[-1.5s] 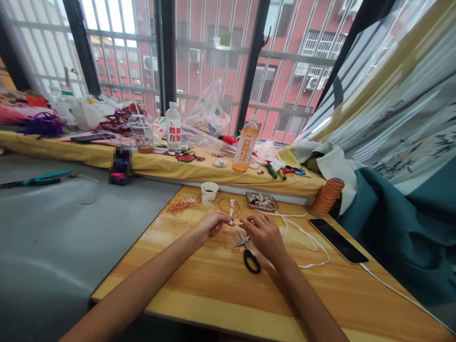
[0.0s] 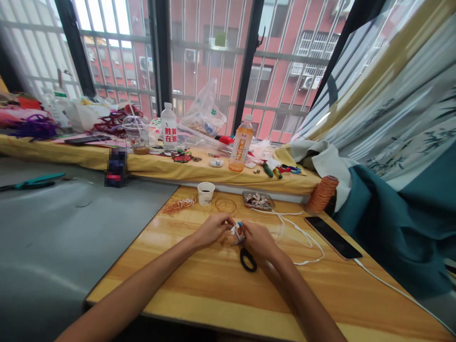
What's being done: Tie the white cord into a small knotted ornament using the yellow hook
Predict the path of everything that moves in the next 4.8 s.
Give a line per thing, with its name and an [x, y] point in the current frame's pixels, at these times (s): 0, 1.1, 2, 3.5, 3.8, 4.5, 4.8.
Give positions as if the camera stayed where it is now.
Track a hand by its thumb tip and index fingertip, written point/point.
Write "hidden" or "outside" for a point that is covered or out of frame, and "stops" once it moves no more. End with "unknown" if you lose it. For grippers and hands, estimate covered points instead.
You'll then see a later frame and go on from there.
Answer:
small white knotted cord ornament: [235, 229] [228, 224] stops
yellow hook tool: hidden [236, 225] [254, 229] hidden [236, 221] hidden hidden
left hand: [232, 226]/[235, 229] [231, 217]/[227, 216] [229, 216]/[226, 214] [232, 217]/[231, 224] [230, 216]/[230, 220] stops
right hand: [243, 229]/[241, 234] [234, 232]/[232, 225] [235, 230]/[232, 227] [235, 232]/[230, 228] [235, 231]/[235, 231] [232, 232]/[233, 230] [234, 228]/[233, 224]

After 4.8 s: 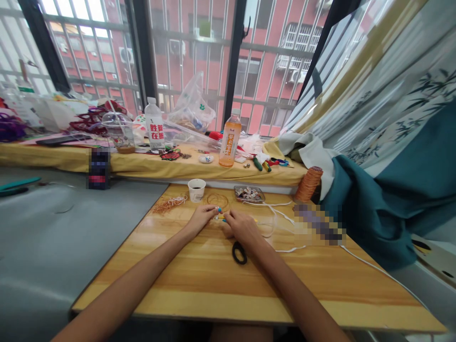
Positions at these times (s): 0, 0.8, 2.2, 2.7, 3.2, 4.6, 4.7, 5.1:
small white knotted cord ornament: [218, 217] [218, 213] [222, 215] [220, 222] [218, 230] stops
yellow hook tool: hidden [224, 214] hidden hidden [262, 196] [242, 221] [241, 221] [240, 225]
left hand: [222, 210]/[221, 215] [219, 209]/[221, 212] [220, 208]/[219, 213] [206, 198]/[206, 208] [218, 216]/[223, 219] [216, 232]/[217, 232] stops
right hand: [226, 222]/[225, 218] [227, 220]/[225, 214] [234, 219]/[232, 221] [233, 213]/[229, 206] [258, 202]/[250, 191] [226, 222]/[226, 221] stops

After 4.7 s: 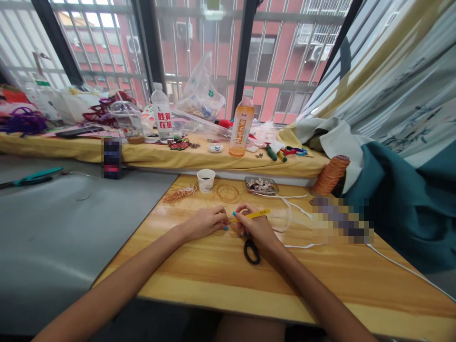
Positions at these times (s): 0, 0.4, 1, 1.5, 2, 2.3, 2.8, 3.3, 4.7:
small white knotted cord ornament: [229, 223] [230, 222] [228, 219] [223, 206] stops
yellow hook tool: [254, 215] [252, 218] [252, 226] [259, 221] [260, 221] [262, 224] [257, 229] [258, 232] [266, 217]
left hand: [226, 225]/[228, 225] [225, 224]/[228, 225] [227, 219]/[228, 217] [224, 209]/[228, 210] [227, 210]/[231, 210] [226, 211]/[231, 210] [231, 218]/[229, 208] [225, 208]/[228, 208] [225, 207]/[229, 210]
right hand: [236, 215]/[236, 214] [236, 217]/[234, 216] [234, 217]/[231, 220] [241, 210]/[241, 206] [243, 208]/[239, 205] [244, 209]/[240, 200] [240, 211]/[234, 202] [237, 213]/[233, 201] [247, 203]/[247, 206]

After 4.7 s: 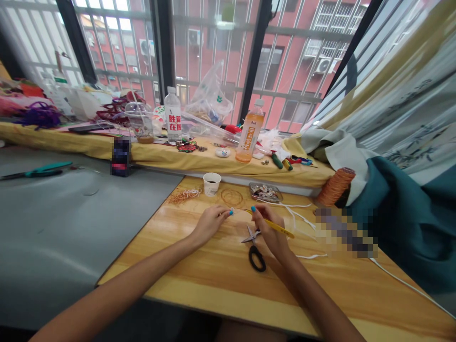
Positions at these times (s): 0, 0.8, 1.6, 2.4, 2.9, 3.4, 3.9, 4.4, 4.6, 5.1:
small white knotted cord ornament: [231, 210] [235, 212] [236, 219] [237, 218] [230, 222] [232, 224] [232, 227] stops
yellow hook tool: [271, 224] [263, 231] [258, 234] [259, 237] [286, 211] [262, 216] [254, 219] [255, 219] stops
left hand: [230, 212]/[233, 215] [231, 215]/[233, 216] [232, 220]/[233, 222] [234, 220]/[237, 220] [226, 214]/[230, 212] [229, 223]/[234, 222] stops
right hand: [254, 209]/[253, 212] [244, 215]/[245, 218] [240, 222]/[238, 215] [244, 220]/[237, 214] [263, 202]/[260, 206] [247, 218]/[245, 214] [240, 220]/[244, 224] [240, 219]/[243, 224] [240, 217]/[244, 223] [241, 218]/[242, 215]

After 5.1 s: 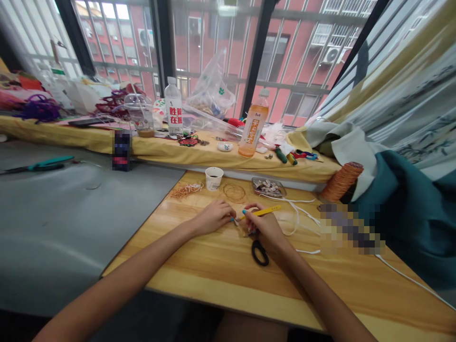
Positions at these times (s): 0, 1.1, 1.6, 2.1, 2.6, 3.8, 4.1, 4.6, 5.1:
small white knotted cord ornament: [236, 222] [237, 222] [237, 222] [238, 219] [238, 219] [238, 222] [239, 216] [249, 201] hidden
yellow hook tool: [262, 212] [261, 214] [259, 216] [259, 217] [264, 217] [261, 213] [259, 217] [270, 209] [297, 178]
left hand: [233, 218]/[235, 219] [231, 219]/[237, 223] [231, 218]/[236, 222] [234, 220]/[237, 222] [233, 219]/[236, 221] [234, 219]/[239, 223] [233, 220]/[237, 220] [224, 208]/[233, 204] [226, 208]/[233, 202]
right hand: [244, 212]/[245, 210] [246, 214]/[245, 211] [245, 215]/[244, 213] [243, 214]/[242, 213] [248, 211]/[247, 209] [246, 214]/[247, 213] [244, 215]/[243, 215] [258, 202]/[259, 207] [286, 179]/[288, 180]

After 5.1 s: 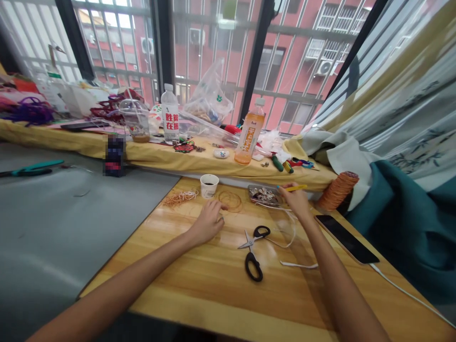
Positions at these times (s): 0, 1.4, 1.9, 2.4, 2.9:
yellow hook tool: [293, 188] [202, 227] stops
loose white cord: [294, 227] [235, 243] [235, 235] [235, 239] [235, 225]
left hand: [220, 218]/[227, 212] [231, 231]/[237, 228] [224, 223]/[232, 215] [227, 230]/[238, 221] [220, 216]/[226, 216]
right hand: [282, 188]/[284, 189] [231, 230]/[231, 240] [228, 238]/[224, 243] [236, 240]/[229, 233] [244, 221]/[232, 218]

